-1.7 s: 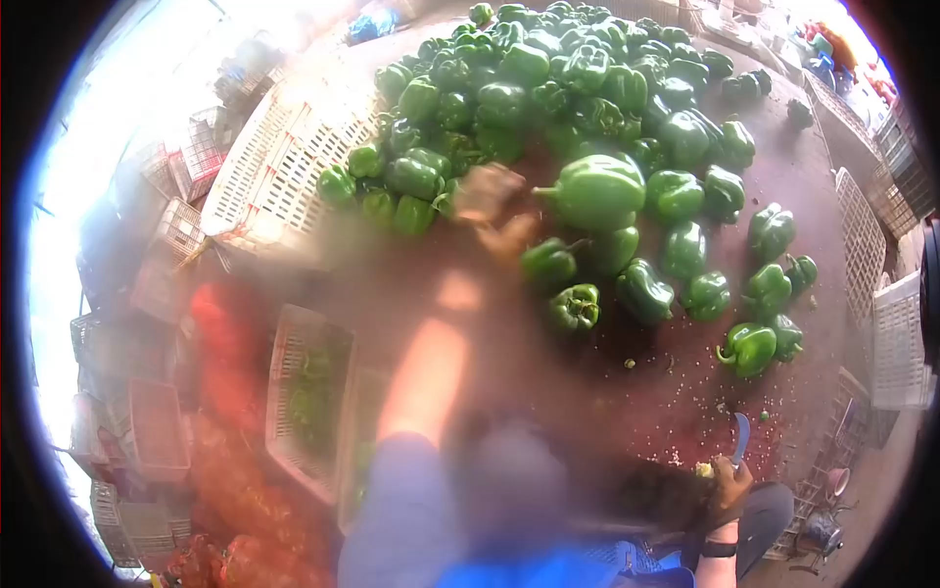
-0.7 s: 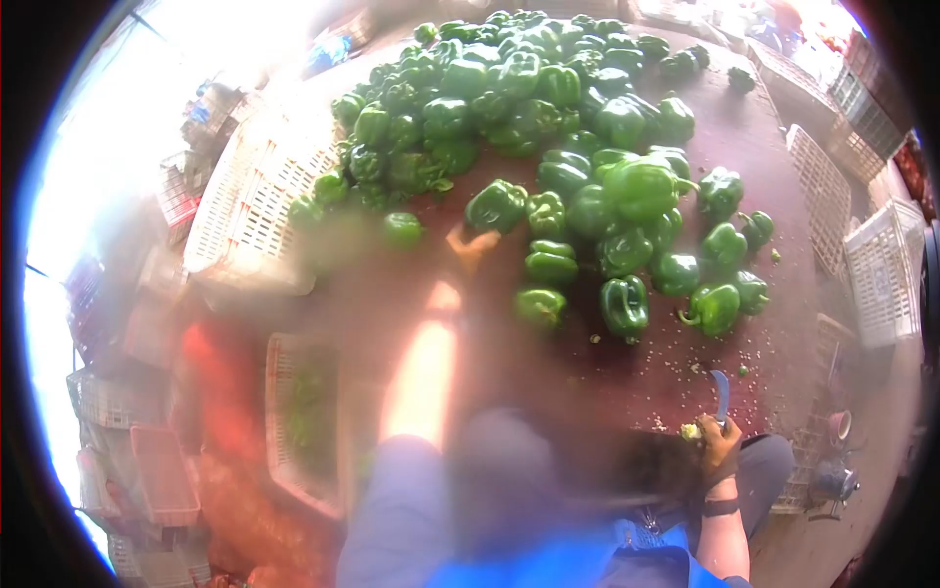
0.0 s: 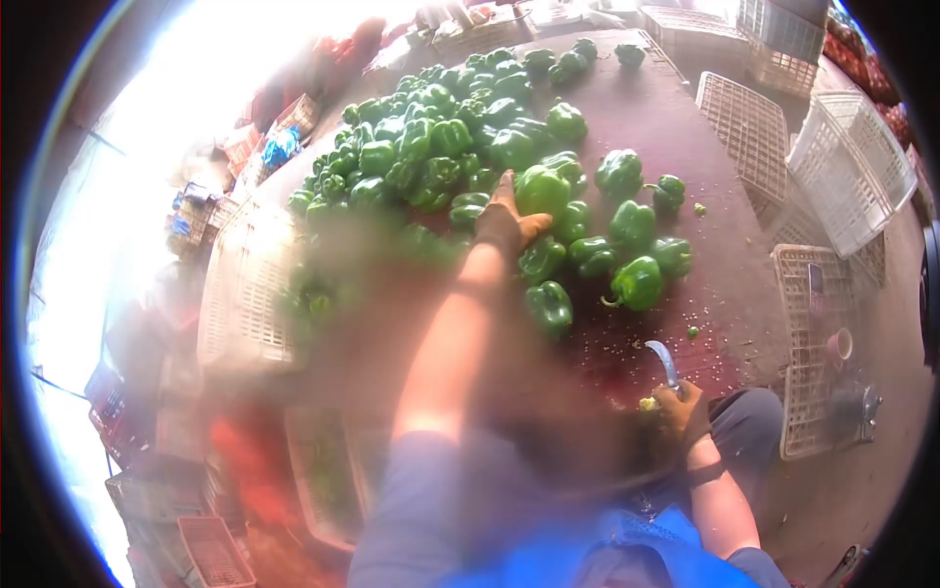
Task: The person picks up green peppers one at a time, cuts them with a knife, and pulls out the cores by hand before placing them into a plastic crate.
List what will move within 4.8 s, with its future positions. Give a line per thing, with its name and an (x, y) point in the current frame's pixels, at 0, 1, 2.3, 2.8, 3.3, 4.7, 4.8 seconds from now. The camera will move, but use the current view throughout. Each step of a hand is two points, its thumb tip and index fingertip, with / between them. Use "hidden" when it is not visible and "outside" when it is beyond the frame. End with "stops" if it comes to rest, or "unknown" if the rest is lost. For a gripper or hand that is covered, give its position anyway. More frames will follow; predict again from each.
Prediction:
curved knife: (667, 367) (670, 357) (682, 342) (637, 369) (653, 385) (686, 339) (678, 339)
large green bell pepper: (542, 191) (615, 363) (644, 349) (625, 338) (616, 323) (631, 348) (622, 347)
left hand: (544, 218)/(505, 177) (599, 380)/(637, 347) (651, 379)/(653, 339) (644, 365)/(624, 315) (636, 341)/(617, 300) (630, 410)/(632, 372) (623, 406)/(618, 370)
right hand: (659, 388)/(661, 398) (665, 383)/(657, 372) (687, 366)/(675, 346) (632, 381)/(639, 355) (645, 414)/(646, 394) (648, 382)/(667, 342) (642, 386)/(666, 341)

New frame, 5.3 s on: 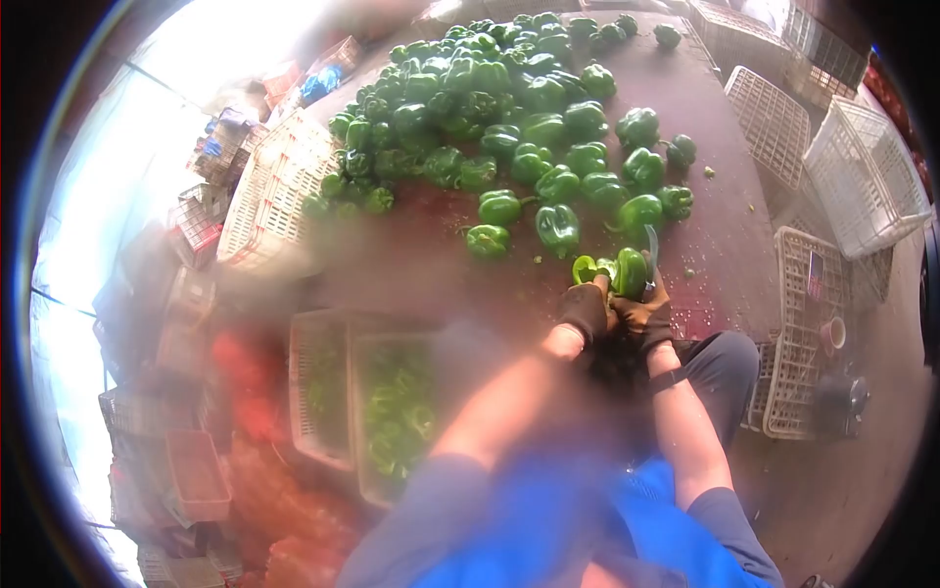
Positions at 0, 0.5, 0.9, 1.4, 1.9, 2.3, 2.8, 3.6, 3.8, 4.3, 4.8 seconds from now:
curved knife: (652, 253) (644, 245) (645, 244) (644, 243) (657, 243) (670, 238) (665, 238) (663, 243) (643, 253) (675, 250) (675, 252)
large green bell pepper: (613, 273) (610, 270) (613, 271) (612, 272) (617, 269) (615, 282) (609, 287) (606, 320) (604, 340) (650, 264) (650, 265)
left hand: (607, 309)/(601, 288) (613, 310)/(608, 293) (617, 314)/(611, 293) (618, 317)/(615, 294) (615, 313)/(614, 293) (589, 311)/(612, 289) (578, 308)/(588, 290) (575, 349)/(569, 327) (586, 338)/(572, 295) (598, 375)/(594, 367) (625, 390)/(622, 373)
right hand: (613, 295)/(642, 253) (612, 293)/(631, 249) (613, 296)/(631, 253) (613, 293)/(631, 251) (615, 293)/(637, 251) (647, 279)/(640, 258) (629, 293)/(632, 274) (628, 288)/(648, 247) (619, 298)/(635, 251) (636, 293)/(648, 269) (642, 291)/(651, 279)

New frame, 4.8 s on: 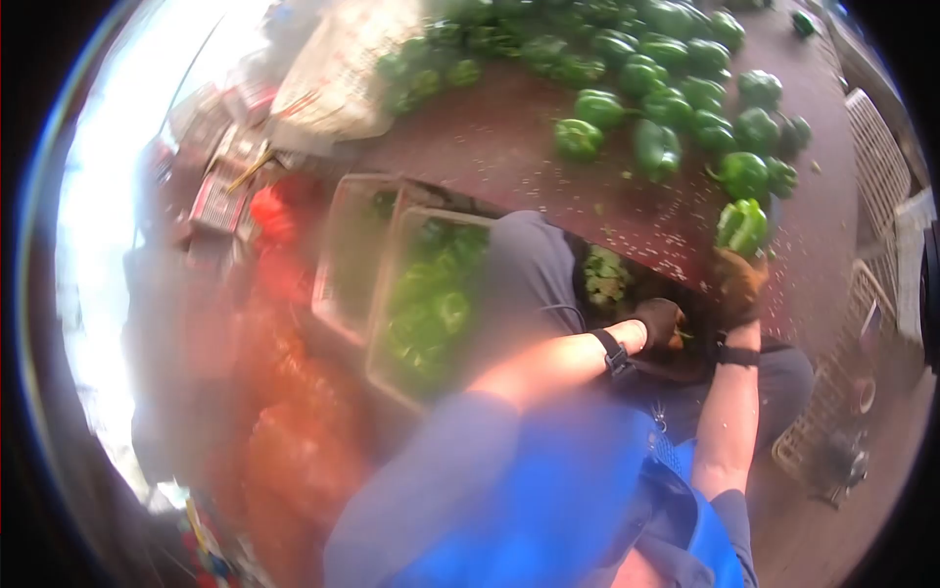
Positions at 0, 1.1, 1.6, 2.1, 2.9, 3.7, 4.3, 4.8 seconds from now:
curved knife: (770, 226) (428, 196) (726, 206) (722, 202) (717, 222) (737, 220) (728, 221) (714, 223)
elongated green bell pepper: (656, 148) (656, 148) (656, 148) (665, 172) (674, 208) (694, 245) (686, 237) (674, 237)
left hand: (670, 346)/(672, 327) (355, 298)/(363, 293) (562, 155)/(555, 137) (661, 173)/(642, 155) (668, 206)/(659, 188) (689, 258)/(707, 244) (681, 258)/(676, 217) (668, 249)/(677, 233)
right hand: (726, 251)/(737, 243) (436, 232)/(441, 211) (723, 239)/(729, 209) (729, 232)/(727, 209) (699, 246)/(705, 231) (706, 259)/(706, 248) (693, 247)/(698, 240) (692, 266)/(705, 227)

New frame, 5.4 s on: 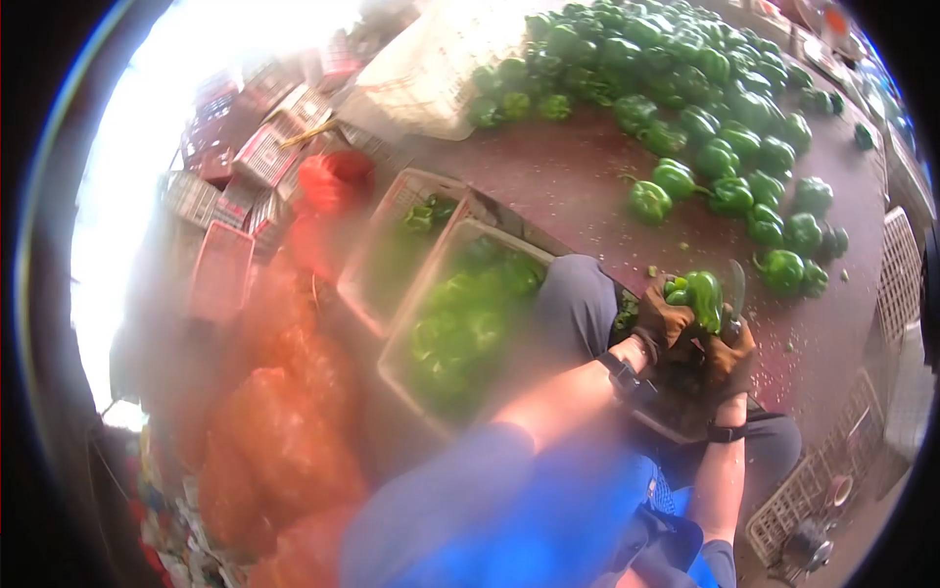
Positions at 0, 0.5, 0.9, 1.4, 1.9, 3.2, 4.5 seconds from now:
curved knife: (736, 295) (713, 311) (685, 334) (734, 298) (721, 290) (772, 309) (766, 308)
elongated green bell pepper: (695, 298) (442, 208) hidden hidden hidden hidden hidden
small green bell pepper: (649, 201) (649, 201) (649, 201) (679, 236) (701, 300) (732, 327) (739, 322)
left hand: (693, 309)/(686, 281) (448, 210)/(459, 197) (553, 184)/(553, 181) (685, 250)/(669, 209) (700, 308)/(702, 274) (724, 313)/(731, 308) (730, 342)/(752, 302)
right hand: (709, 330)/(720, 308) (692, 350)/(698, 331) (680, 364)/(684, 349) (727, 317)/(719, 313) (725, 316)/(715, 299) (732, 338)/(743, 312) (723, 338)/(725, 325)

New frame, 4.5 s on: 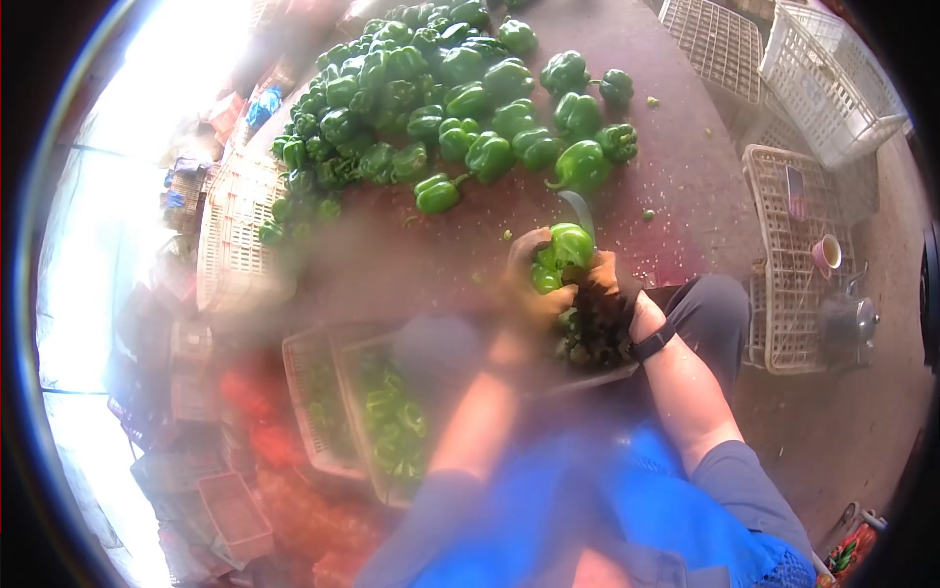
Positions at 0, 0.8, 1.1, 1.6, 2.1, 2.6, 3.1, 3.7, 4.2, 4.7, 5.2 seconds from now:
curved knife: (583, 216) (568, 234) (568, 235) (575, 233) (584, 220) (561, 244) (561, 274) (568, 237) (570, 232) (565, 223) (571, 248)
small green bell pepper: (562, 256) (557, 262) (557, 263) (542, 256) (517, 258) (293, 355) hidden hidden hidden hidden hidden
long-stemmed green bell pepper: (436, 194) (436, 194) (436, 194) (436, 194) (436, 194) (436, 194) (436, 194) (448, 211) (478, 211) (549, 230) (531, 231)
left hand: (564, 283)/(547, 237) (565, 278)/(548, 248) (573, 271)/(551, 249) (552, 259)/(543, 248) (520, 260)/(507, 248) (287, 369)/(291, 352) (369, 260)/(363, 251) (450, 223)/(439, 200) (483, 204)/(459, 195) (565, 236)/(531, 213) (532, 224)/(509, 215)
right hand: (565, 279)/(560, 266) (565, 288)/(565, 277) (573, 281)/(568, 274) (571, 285)/(570, 279) (569, 266)/(573, 262) (562, 288)/(562, 280) (569, 313)/(565, 300) (568, 276)/(567, 255) (566, 263)/(567, 246) (581, 245)/(585, 222) (578, 272)/(583, 259)

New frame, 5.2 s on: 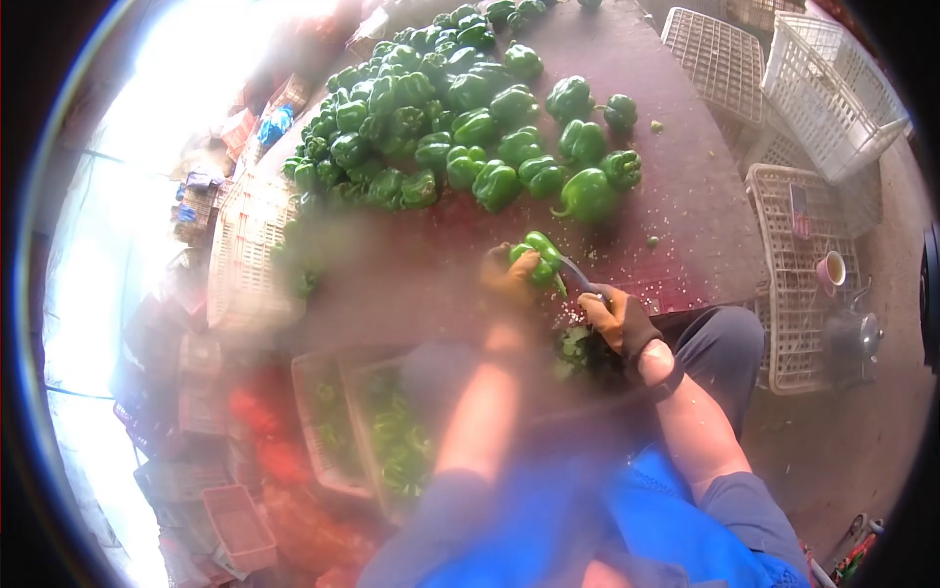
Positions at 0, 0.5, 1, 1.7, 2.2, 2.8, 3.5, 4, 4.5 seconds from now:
curved knife: (576, 276) (598, 242) (605, 240) (601, 234) (598, 236) (586, 245) (583, 289) (561, 266) (541, 313)
long-stemmed green bell pepper: (536, 260) (570, 282) (569, 288) (566, 280) (574, 269) (570, 273) (540, 285) (332, 348) hidden
left hand: (537, 255)/(515, 245) (574, 277)/(569, 259) (570, 279)/(565, 264) (555, 287)/(549, 259) (578, 285)/(557, 247) (568, 282)/(559, 255) (537, 284)/(526, 257) (317, 354)/(316, 340) (330, 335)/(337, 334)
right hand: (583, 301)/(588, 287) (579, 296)/(577, 281) (585, 289)/(580, 281) (587, 286)/(586, 272) (574, 289)/(568, 285) (581, 323)/(571, 293) (579, 323)/(565, 308) (570, 310)/(557, 306) (557, 338)/(557, 341)

